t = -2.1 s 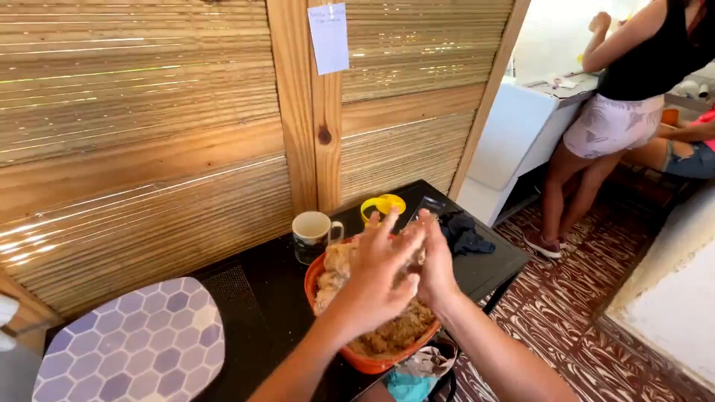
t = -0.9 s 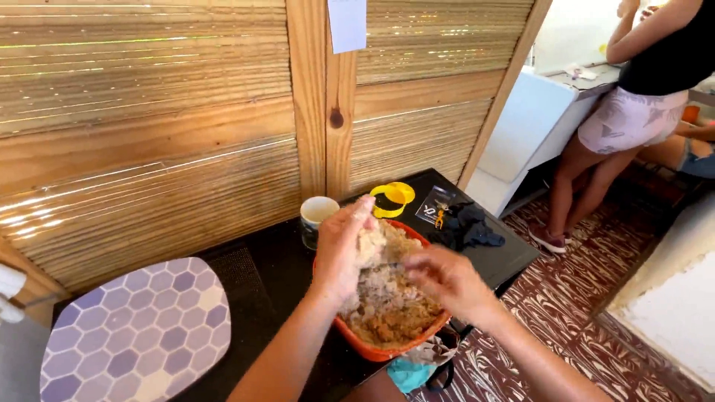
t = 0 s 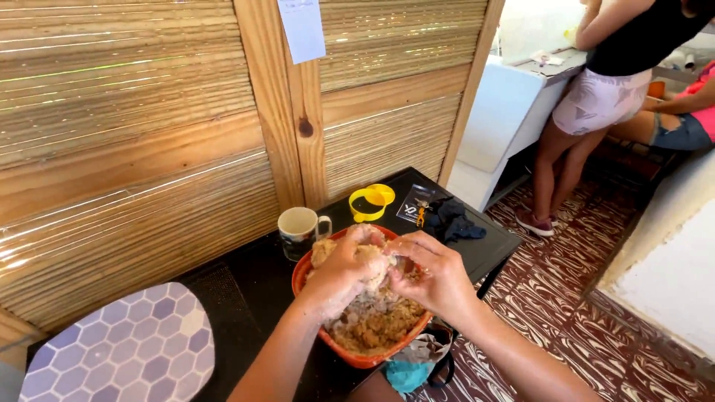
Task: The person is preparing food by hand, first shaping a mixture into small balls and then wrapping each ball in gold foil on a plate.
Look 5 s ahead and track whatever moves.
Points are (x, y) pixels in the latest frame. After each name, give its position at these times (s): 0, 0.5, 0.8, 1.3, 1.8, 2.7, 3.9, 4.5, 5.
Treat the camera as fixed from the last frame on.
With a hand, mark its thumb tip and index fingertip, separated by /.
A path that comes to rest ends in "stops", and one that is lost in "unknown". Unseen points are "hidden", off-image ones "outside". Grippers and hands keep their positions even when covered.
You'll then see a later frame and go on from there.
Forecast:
small ball of beige mixture: (373, 266) (372, 269) (372, 263) (375, 259) (374, 258) (365, 255) (394, 266) (369, 251) (422, 240)
left hand: (387, 267)/(383, 248) (384, 279)/(389, 252) (379, 273)/(385, 247) (380, 272)/(379, 246) (373, 277)/(385, 251) (358, 221)/(375, 227) (312, 219)/(353, 210) (349, 224)/(372, 229) (370, 250)/(373, 225)
right hand: (387, 268)/(385, 255) (384, 265)/(387, 261) (390, 262)/(386, 257) (389, 262)/(390, 256) (389, 262)/(390, 257) (383, 258)/(380, 251) (403, 224)/(395, 270) (444, 231)/(419, 192) (402, 243)/(407, 226)

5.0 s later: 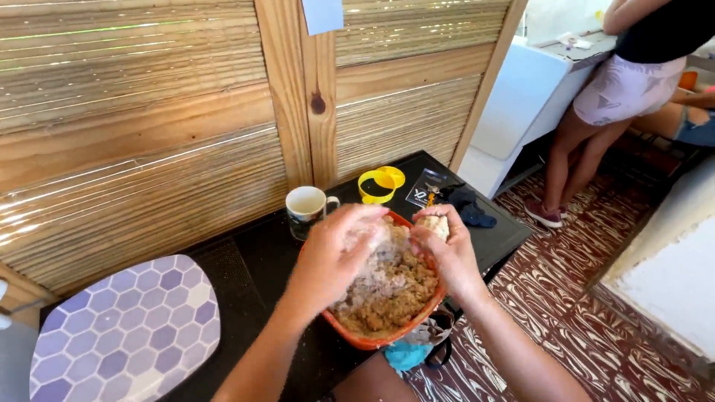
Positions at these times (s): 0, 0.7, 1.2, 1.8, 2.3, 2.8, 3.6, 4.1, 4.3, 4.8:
small ball of beige mixture: (432, 228) (406, 258) (406, 258) (406, 258) (406, 258) hidden hidden hidden hidden hidden
ball of beige mixture: hidden hidden hidden (372, 280) (388, 263) (400, 243) (389, 220) (406, 239) stops
left hand: (380, 237)/(385, 211) (365, 296)/(383, 272) (411, 314)/(425, 299) (377, 329)/(385, 324) (397, 270)/(398, 257) (397, 243)/(413, 233) (361, 210)/(375, 204) (373, 293)/(383, 268) (359, 298)/(381, 278) (391, 265)/(379, 237)
right hand: (412, 231)/(419, 213) (443, 273)/(436, 286) (458, 299)/(436, 297) (449, 280)/(450, 292) (449, 272)/(445, 293) (414, 224)/(384, 222) (374, 206)/(387, 236) (422, 233)/(404, 207) (403, 257)/(394, 227) (413, 238)/(406, 218)

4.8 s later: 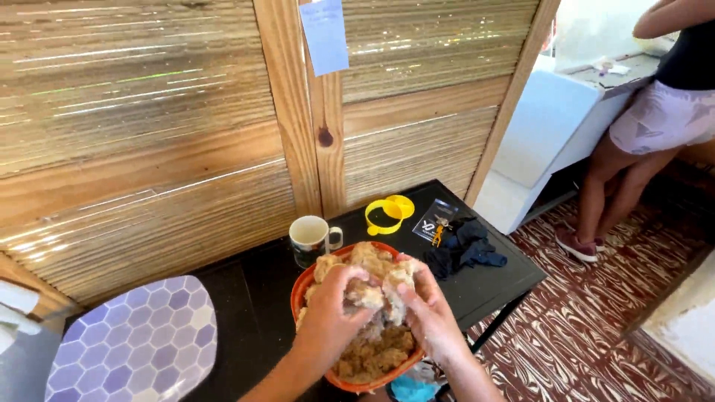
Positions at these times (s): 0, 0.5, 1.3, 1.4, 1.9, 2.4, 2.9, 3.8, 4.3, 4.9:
ball of beige mixture: (391, 288) (388, 298) (359, 293) (360, 296) (392, 297) (397, 278) (342, 283) (382, 296) (382, 283) (386, 294)
left hand: (376, 312)/(366, 282) (402, 325)/(409, 318) (352, 251)/(366, 259) (355, 247)/(366, 274) (390, 281)/(397, 243) (312, 254)/(342, 224) (332, 246)/(344, 277) (371, 270)/(396, 262) (384, 290)/(391, 267) (392, 301)/(387, 284)
right hand: (400, 286)/(397, 262) (398, 259)/(388, 265) (358, 318)/(363, 249) (399, 302)/(401, 237) (417, 256)/(378, 250) (432, 238)/(403, 266) (355, 336)/(361, 238) (398, 286)/(369, 265) (387, 303)/(394, 284) (390, 312)/(391, 293)

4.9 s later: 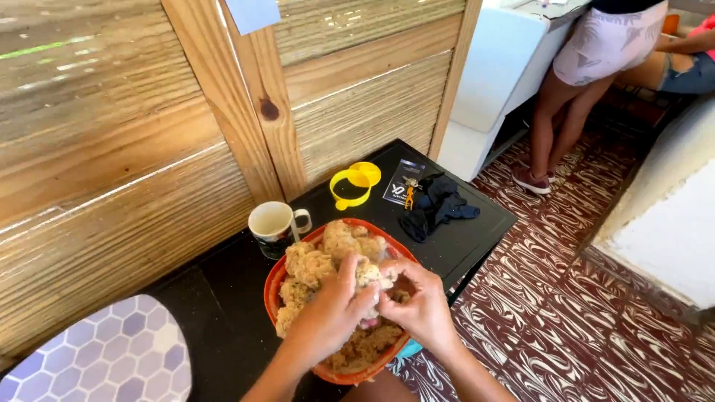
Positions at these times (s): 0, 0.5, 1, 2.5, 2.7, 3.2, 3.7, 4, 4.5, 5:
ball of beige mixture: (370, 276) (365, 275) (367, 275) (374, 284) (373, 280) (337, 288) (352, 287) (344, 292) (330, 302) (348, 287)
left hand: (378, 285)/(369, 265) (374, 292)/(368, 257) (372, 289)/(362, 254) (381, 293)/(375, 288) (374, 280)/(385, 262) (319, 236)/(362, 241) (349, 264)/(351, 248) (422, 357)/(403, 252) (296, 257)/(350, 243) (311, 250)/(347, 236)
right hand: (378, 294)/(374, 275) (382, 287)/(380, 275) (378, 295)/(376, 273) (383, 293)/(378, 276) (386, 283)/(380, 266) (359, 314)/(360, 253) (403, 256)/(372, 250) (408, 247)/(370, 255) (358, 302)/(339, 227) (399, 225)/(378, 198)

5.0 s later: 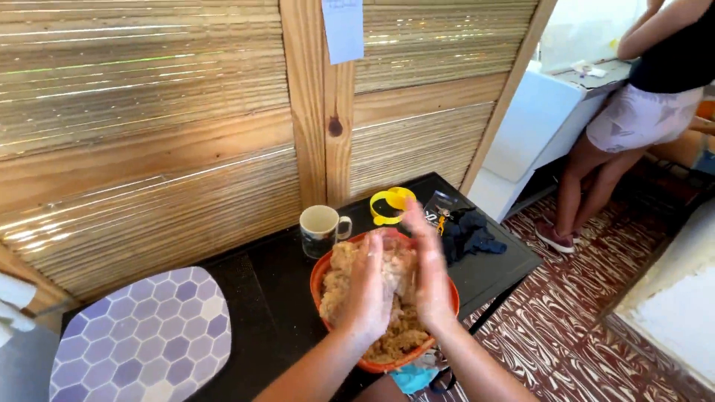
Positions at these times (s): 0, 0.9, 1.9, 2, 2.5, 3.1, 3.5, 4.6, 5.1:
ball of beige mixture: (395, 271) hidden (398, 270) (377, 276) (396, 260) (424, 264) (430, 266) stops
large lump of beige mixture: hidden hidden hidden hidden hidden hidden hidden (398, 307) (409, 290)
left hand: (372, 234)/(399, 231) (349, 236)/(386, 219) (370, 235)/(390, 226) (368, 237)/(393, 244) (350, 226)/(372, 199) (380, 335)/(405, 315) (368, 349)/(392, 329) (396, 328)/(400, 323) (413, 316)/(404, 257)
right hand: (444, 228)/(426, 207) (374, 270)/(364, 266) (439, 247)/(407, 239) (417, 270)/(396, 237) (386, 287)/(380, 240) (420, 292)/(415, 249) (427, 359)/(422, 337) (412, 359)/(422, 354) (454, 322)/(454, 296)

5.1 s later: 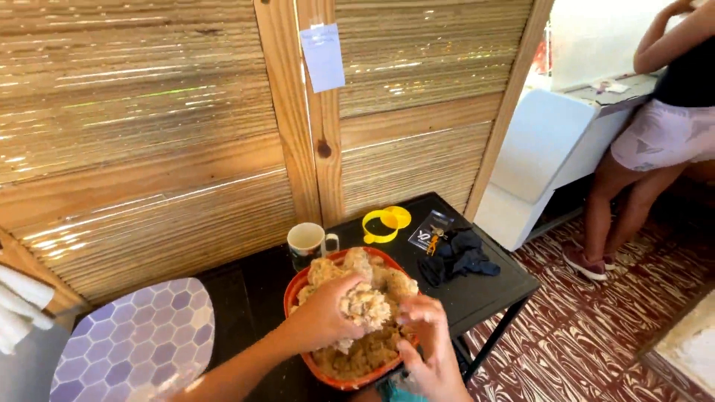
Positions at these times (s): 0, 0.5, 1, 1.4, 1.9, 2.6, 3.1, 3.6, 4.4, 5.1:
large lump of beige mixture: (364, 307) (367, 282) (370, 306) (374, 304) (377, 298) (364, 308) (368, 302) (384, 298) (385, 296) (339, 297)
left hand: (363, 333)/(364, 275) (371, 311)/(352, 252) (374, 344)/(366, 273) (350, 327)/(364, 292) (336, 335)/(355, 309) (360, 321)/(363, 298) (332, 301)/(333, 298) (320, 327)/(332, 335) (353, 301)/(359, 266) (325, 259)/(353, 275)
right hand: (399, 341)/(402, 314) (387, 290)/(371, 271) (373, 284)/(366, 279) (369, 291)/(367, 295) (389, 280)/(393, 286) (371, 285)/(365, 283) (380, 287)/(372, 292) (381, 284)/(384, 287) (411, 283)/(386, 279) (370, 283)/(381, 234)

